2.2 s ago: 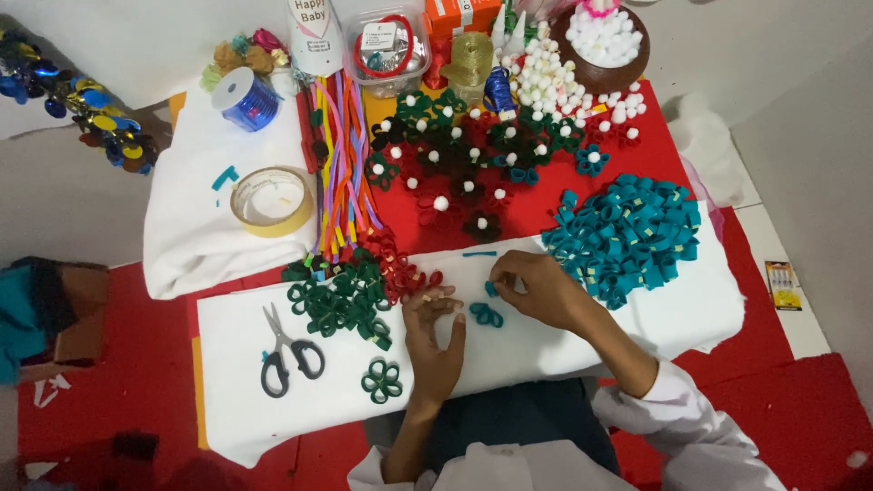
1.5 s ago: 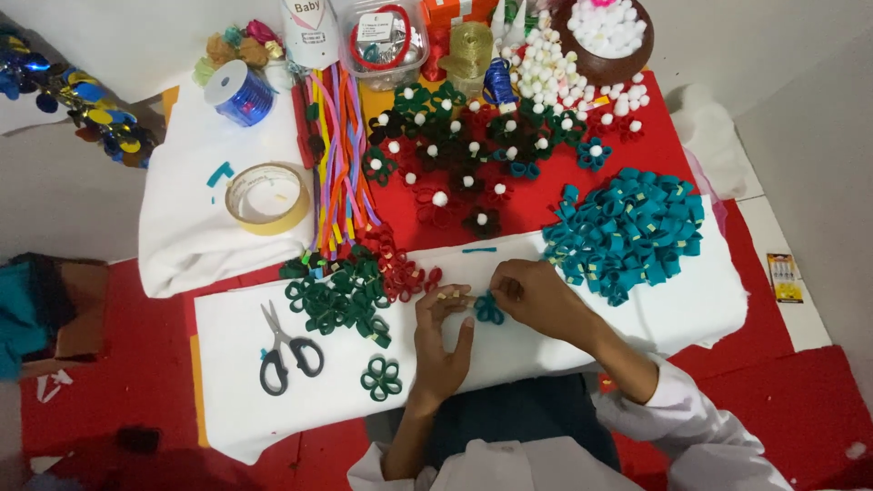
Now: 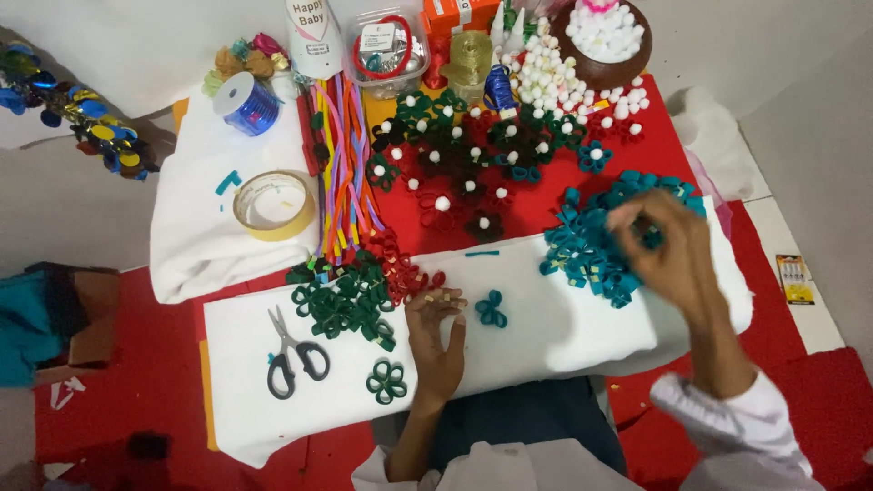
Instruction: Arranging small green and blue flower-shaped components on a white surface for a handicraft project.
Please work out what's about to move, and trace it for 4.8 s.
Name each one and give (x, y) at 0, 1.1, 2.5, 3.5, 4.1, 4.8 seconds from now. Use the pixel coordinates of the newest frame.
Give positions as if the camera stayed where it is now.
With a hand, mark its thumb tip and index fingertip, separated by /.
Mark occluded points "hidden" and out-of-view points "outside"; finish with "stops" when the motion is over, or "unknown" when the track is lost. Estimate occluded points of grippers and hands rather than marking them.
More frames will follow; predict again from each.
white pom-pom: hidden hidden hidden hidden (543, 242) (496, 309)
left hand: (461, 315)/(441, 293) (459, 313)/(440, 294) (487, 324)/(449, 287) (463, 316)/(434, 290) (462, 315)/(433, 287) (459, 310)/(432, 287)
right hand: (618, 220)/(614, 222) (527, 309)/(519, 308) (590, 201)/(584, 204) (629, 36)/(630, 28) (561, 256)/(551, 238) (503, 316)/(496, 305)

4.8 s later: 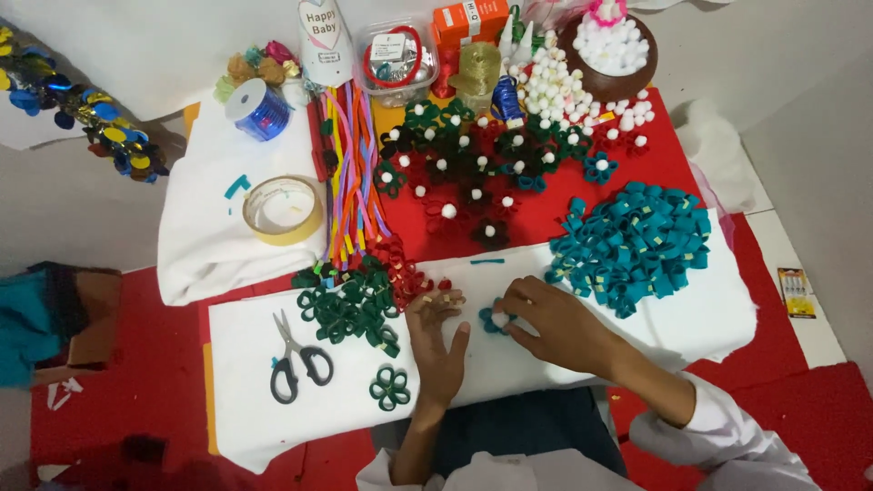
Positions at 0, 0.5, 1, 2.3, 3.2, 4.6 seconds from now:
teal felt flower: (495, 321) (495, 321) (494, 315) (673, 149) (664, 156) (664, 156)
white pom-pom: (501, 318) (501, 316) hidden (687, 145) (671, 150) (671, 150)
right hand: (508, 325)/(501, 314) (509, 331)/(500, 305) (497, 334)/(481, 316) (659, 160)/(665, 148) (679, 207)/(689, 164) (557, 278)/(565, 275)

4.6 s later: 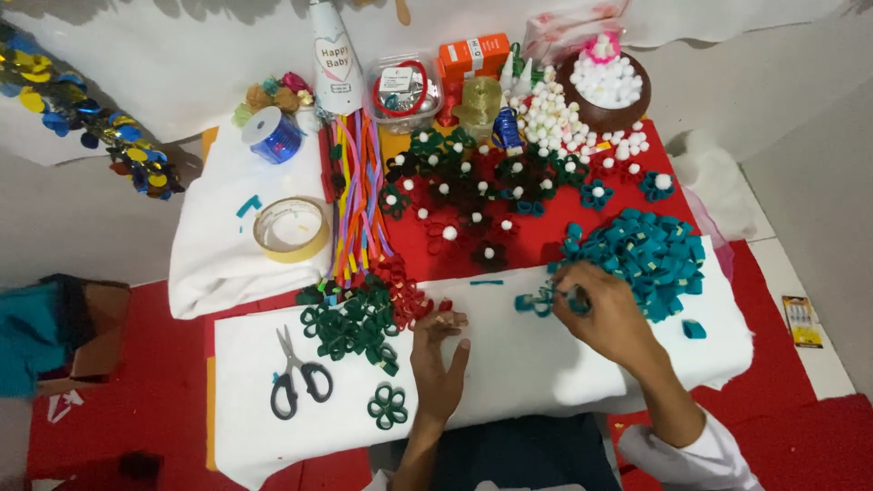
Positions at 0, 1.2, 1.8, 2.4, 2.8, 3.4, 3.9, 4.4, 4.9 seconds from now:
teal felt flower: (537, 301) (506, 324) (511, 326) (511, 322) (508, 321) (515, 321) stops
left hand: (465, 338)/(451, 317) (520, 350)/(488, 308) (505, 348)/(496, 316) (504, 338)/(497, 305) (487, 323)/(480, 291) (479, 313)/(479, 283) (495, 306)/(492, 275) (505, 342)/(490, 300) (506, 332)/(496, 295)
right hand: (554, 299)/(561, 297) (524, 336)/(526, 324) (533, 330)/(533, 324) (528, 333)/(529, 317) (526, 322)/(520, 312) (508, 323)/(505, 314) (519, 307)/(509, 295) (554, 322)/(541, 299) (538, 321)/(518, 307)

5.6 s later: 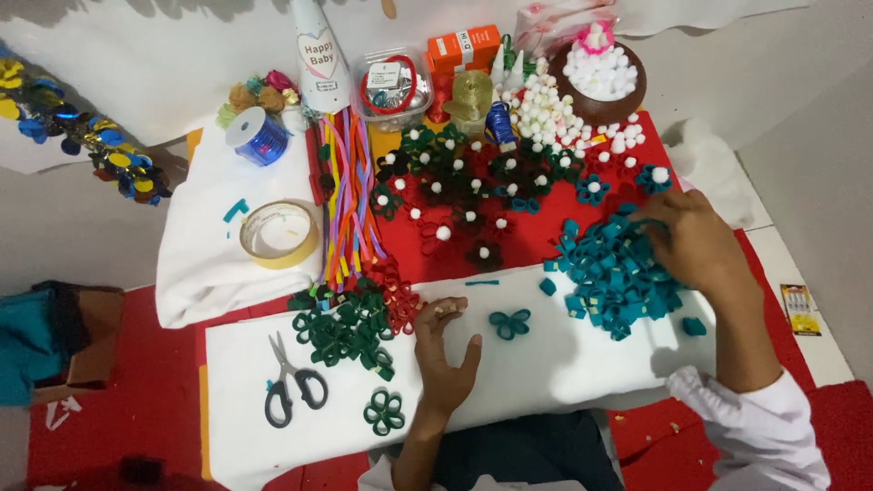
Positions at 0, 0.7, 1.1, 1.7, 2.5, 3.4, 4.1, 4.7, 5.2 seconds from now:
right hand: (648, 233)/(630, 218) (623, 233)/(617, 224) (553, 280)/(552, 273) (540, 301)/(533, 292) (521, 289)/(510, 288) (523, 305)/(515, 300) (629, 118)/(621, 105) (624, 87)/(622, 75) (623, 44)/(624, 51)

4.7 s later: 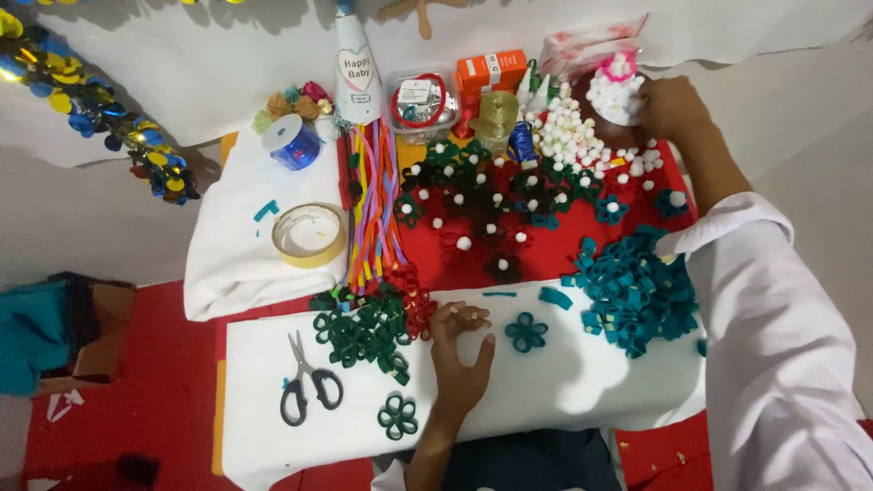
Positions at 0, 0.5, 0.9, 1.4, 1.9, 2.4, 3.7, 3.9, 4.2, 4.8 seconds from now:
teal felt flower: (525, 331) (525, 331) (525, 331) (525, 331) (521, 330) (520, 327) (571, 240) (557, 243) (549, 235) (558, 238)
white pom-pom: hidden (648, 70) (541, 298) (523, 330) (524, 330) hidden (576, 236) (562, 241) (553, 232) (561, 234)
left hand: (492, 333)/(463, 306) (492, 334)/(466, 307) (491, 333)/(465, 306) (491, 330)/(464, 306) (487, 331)/(463, 304) (487, 330)/(465, 303) (477, 333)/(454, 316) stops
right hand: (641, 113)/(639, 103) (643, 73)/(644, 80) (558, 313)/(541, 302) (550, 331)/(523, 311) (535, 327)/(531, 337) (522, 354)/(502, 326) (566, 255)/(554, 232) (552, 258)/(539, 240) (544, 246)/(533, 224) (573, 269)/(566, 254)

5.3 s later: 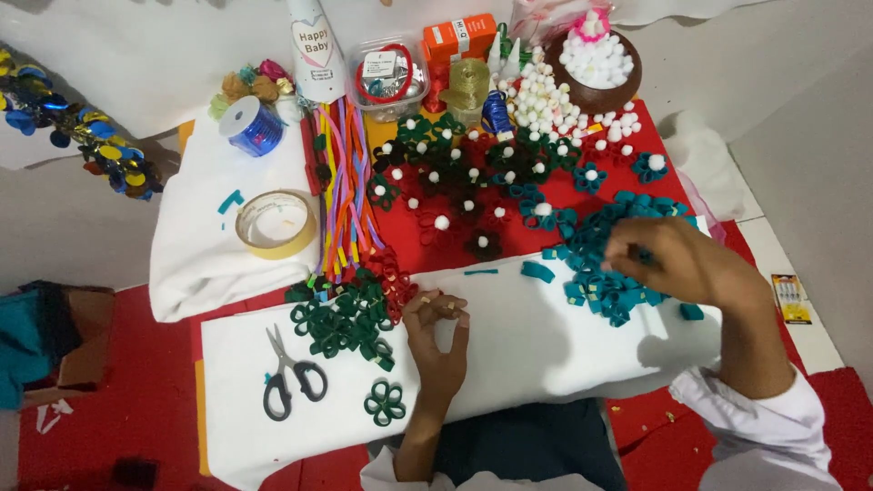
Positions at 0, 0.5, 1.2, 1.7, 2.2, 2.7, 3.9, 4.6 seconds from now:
left hand: (463, 315)/(437, 296) (464, 314)/(438, 295) (494, 322)/(459, 284) (477, 314)/(448, 285) (476, 311)/(447, 286) (485, 315)/(458, 284) (478, 312)/(455, 285) (478, 311)/(452, 282)
right hand: (608, 267)/(607, 275) (614, 273)/(613, 253) (509, 325)/(497, 315) (499, 323)/(504, 304) (505, 289)/(497, 290) (495, 323)/(509, 304) (513, 313)/(497, 291) (530, 306)/(516, 288)

